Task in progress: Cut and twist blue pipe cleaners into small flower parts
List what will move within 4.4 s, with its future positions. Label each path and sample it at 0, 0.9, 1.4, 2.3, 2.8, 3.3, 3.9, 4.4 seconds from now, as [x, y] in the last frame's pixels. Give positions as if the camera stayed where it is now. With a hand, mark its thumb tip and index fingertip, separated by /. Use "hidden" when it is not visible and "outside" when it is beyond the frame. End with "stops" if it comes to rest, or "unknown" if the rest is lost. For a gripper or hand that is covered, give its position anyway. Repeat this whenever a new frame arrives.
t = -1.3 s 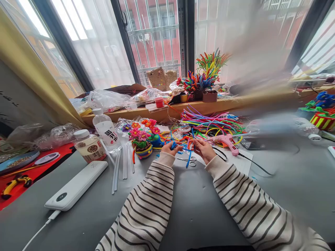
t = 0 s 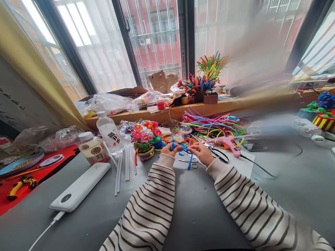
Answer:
bunch of short blue pipe cleaners: [174, 147] [171, 146] [170, 146] [172, 146] [174, 147] [181, 150] [185, 155] [185, 153]
left hand: [181, 146]/[180, 148] [178, 144]/[177, 146] [178, 144]/[177, 146] [179, 145]/[178, 147] [176, 140]/[179, 142] [184, 149]/[183, 146] [187, 152]/[186, 150] [181, 144]/[184, 147]
right hand: [188, 148]/[187, 149] [188, 150]/[188, 149] [189, 150]/[188, 150] [190, 148]/[190, 149] [196, 141]/[196, 142] [191, 149]/[187, 145] [188, 152]/[187, 148] [190, 150]/[189, 147]

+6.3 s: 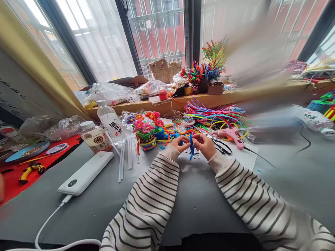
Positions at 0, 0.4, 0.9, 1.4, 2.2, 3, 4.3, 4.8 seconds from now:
bunch of short blue pipe cleaners: [191, 144] [191, 144] [190, 144] [189, 145] [179, 139] [181, 134] [187, 137] [188, 139]
single blue pipe cleaner: [192, 154] [192, 154] [192, 153] [191, 153] [187, 149] [191, 155] stops
left hand: [192, 144]/[189, 143] [194, 146]/[188, 145] [193, 145]/[189, 146] [191, 144]/[188, 144] [180, 131]/[178, 133] [181, 133]/[179, 132] [191, 140]/[187, 140] [193, 143]/[190, 142]
right hand: [192, 139]/[192, 139] [192, 141]/[191, 135] [193, 141]/[188, 137] [192, 140]/[188, 136] [183, 151]/[183, 152] [186, 145]/[185, 149] [191, 141]/[190, 141] [192, 139]/[190, 139]

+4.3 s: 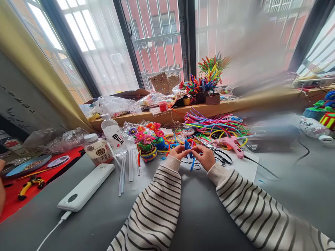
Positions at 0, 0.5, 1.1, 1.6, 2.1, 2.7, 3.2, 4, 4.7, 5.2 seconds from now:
bunch of short blue pipe cleaners: [187, 147] [188, 149] [189, 149] stops
left hand: [192, 151]/[188, 150] [193, 154]/[191, 153] [191, 150]/[189, 154] [193, 151]/[191, 153] [193, 154]/[190, 152] [192, 152]/[191, 154] [194, 154]/[195, 156] stops
right hand: [191, 151]/[191, 151] [192, 150]/[191, 149] [193, 149]/[191, 148] [193, 148]/[193, 147] [193, 149]/[193, 149] [194, 147]/[194, 146] [194, 147]/[193, 143] [194, 149]/[190, 145] [198, 145]/[196, 142] [197, 147]/[192, 143]

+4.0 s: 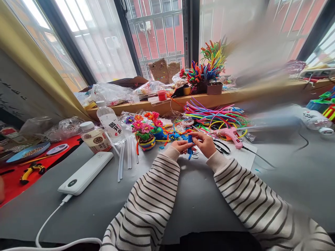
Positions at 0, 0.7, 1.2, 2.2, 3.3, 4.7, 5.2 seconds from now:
bunch of short blue pipe cleaners: [190, 142] [187, 139] [189, 140] [184, 137] [173, 132] [178, 133] [183, 137]
left hand: [192, 144]/[194, 145] [191, 142]/[191, 143] [192, 143]/[193, 144] [188, 138]/[189, 141] [180, 135]/[178, 133] [184, 136]/[183, 137] [186, 137]/[186, 140]
right hand: [193, 139]/[188, 134] [197, 135]/[195, 132] [195, 137]/[191, 133] [199, 133]/[196, 131] [189, 151]/[188, 152] [194, 137]/[193, 136] [194, 137]/[192, 136]

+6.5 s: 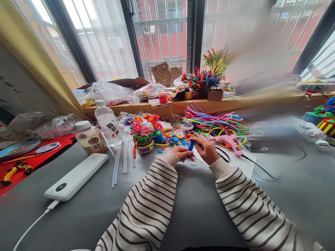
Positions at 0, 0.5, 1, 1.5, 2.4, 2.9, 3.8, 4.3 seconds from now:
left hand: [194, 153]/[194, 157] [190, 158]/[190, 161] [194, 143]/[193, 147] [187, 143]/[186, 150] [188, 145]/[189, 149] [189, 144]/[193, 148] [188, 146]/[188, 153] [186, 144]/[186, 151]
right hand: [195, 144]/[189, 140] [200, 140]/[194, 135] [193, 146]/[186, 142] [191, 145]/[191, 145] [192, 146]/[187, 141] [194, 144]/[189, 141] [192, 149]/[190, 144] [191, 147]/[190, 149]

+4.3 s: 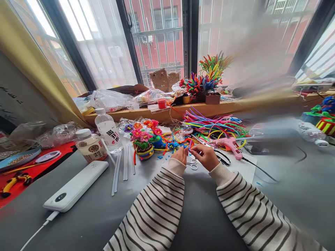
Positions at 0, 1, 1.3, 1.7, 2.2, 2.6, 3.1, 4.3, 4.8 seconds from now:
single blue pipe cleaner: [187, 149] [186, 149] [185, 149] [188, 153] [189, 155] [189, 151] [191, 147] [194, 148] [188, 148]
left hand: [186, 148]/[187, 155] [188, 148]/[187, 156] [188, 150]/[187, 159] [187, 154]/[184, 162] [188, 154]/[183, 162] [187, 151]/[184, 157] [191, 150]/[191, 147] [188, 151]/[188, 150] [186, 150]/[186, 149]
right hand: [191, 151]/[190, 153] [193, 151]/[184, 148] [193, 153]/[184, 149] [191, 155]/[186, 151] [191, 155]/[189, 153] [192, 152]/[191, 152] [192, 150]/[192, 151] [192, 150]/[192, 150] [194, 146]/[192, 143]

